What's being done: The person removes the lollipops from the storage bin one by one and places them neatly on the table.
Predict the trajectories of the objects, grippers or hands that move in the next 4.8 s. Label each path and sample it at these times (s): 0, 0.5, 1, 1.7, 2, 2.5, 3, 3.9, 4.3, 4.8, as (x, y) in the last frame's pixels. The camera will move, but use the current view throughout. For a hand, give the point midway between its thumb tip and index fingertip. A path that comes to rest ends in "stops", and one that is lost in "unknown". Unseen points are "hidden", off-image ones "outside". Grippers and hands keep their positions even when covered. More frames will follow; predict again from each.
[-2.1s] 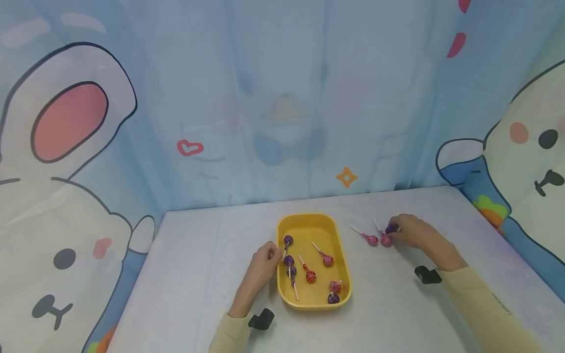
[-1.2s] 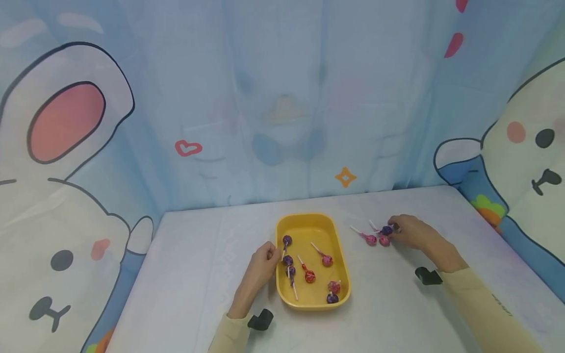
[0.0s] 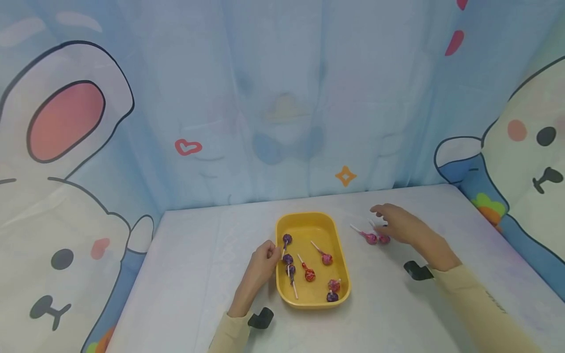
right hand: (385, 220) (368, 217) (351, 217) (329, 222) (322, 225) (312, 229) (304, 236) stops

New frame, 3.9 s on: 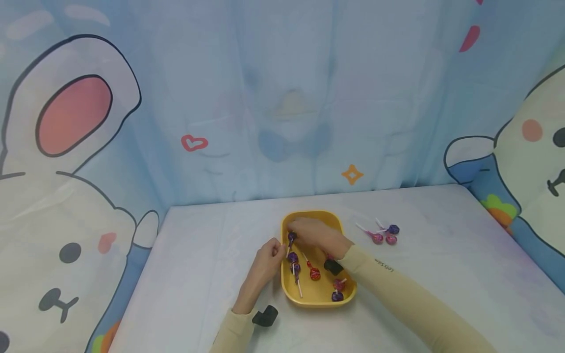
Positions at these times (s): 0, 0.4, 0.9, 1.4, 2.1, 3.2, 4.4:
purple lollipop: (291, 238) (292, 239) (293, 238) (296, 235) (302, 231) (325, 219) (364, 211)
right hand: (309, 237) (308, 237) (310, 238) (311, 237) (317, 230) (340, 220) (377, 214)

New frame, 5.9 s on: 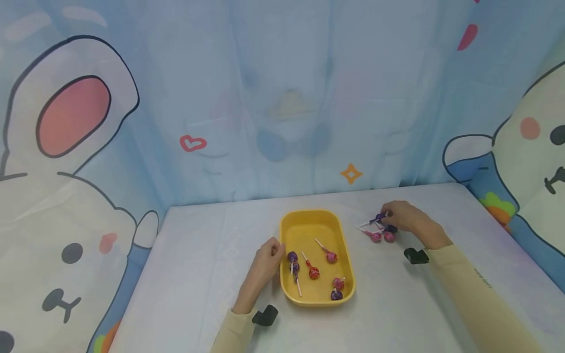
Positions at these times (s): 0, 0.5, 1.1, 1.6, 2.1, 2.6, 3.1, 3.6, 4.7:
right hand: (395, 217) (395, 218) (385, 215) (374, 213) (364, 215) (354, 216) (341, 220) (328, 227) (310, 249)

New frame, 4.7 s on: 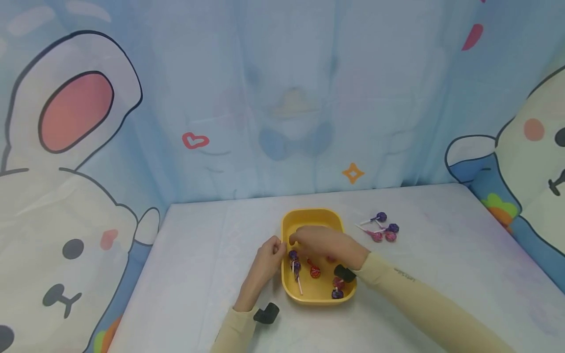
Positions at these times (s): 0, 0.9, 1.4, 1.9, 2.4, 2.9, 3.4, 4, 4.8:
purple lollipop: (293, 255) (294, 255) (295, 254) (297, 249) (304, 241) (318, 235) (333, 224) (363, 219) (393, 229)
right hand: (311, 248) (308, 255) (310, 254) (313, 251) (317, 242) (331, 236) (347, 227) (374, 222) (403, 230)

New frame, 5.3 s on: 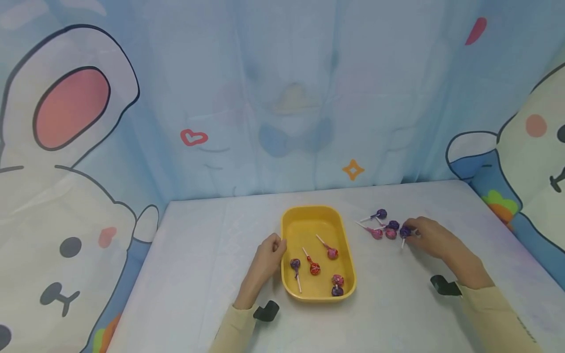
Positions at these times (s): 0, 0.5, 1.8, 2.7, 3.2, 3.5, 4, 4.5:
right hand: (416, 233) (418, 233) (402, 225) (368, 224) (350, 227) (340, 233) (338, 244) (343, 250)

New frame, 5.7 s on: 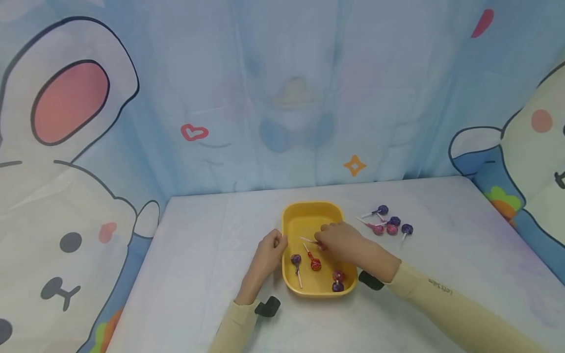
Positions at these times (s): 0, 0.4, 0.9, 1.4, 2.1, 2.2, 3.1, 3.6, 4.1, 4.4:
pink lollipop: (320, 244) (320, 241) (328, 230) (345, 219) (372, 206) (377, 203) (405, 214) (405, 215) (404, 215) (401, 213)
right hand: (337, 247) (334, 244) (341, 234) (356, 224) (382, 208) (387, 206) (417, 215) (418, 216) (417, 214) (413, 212)

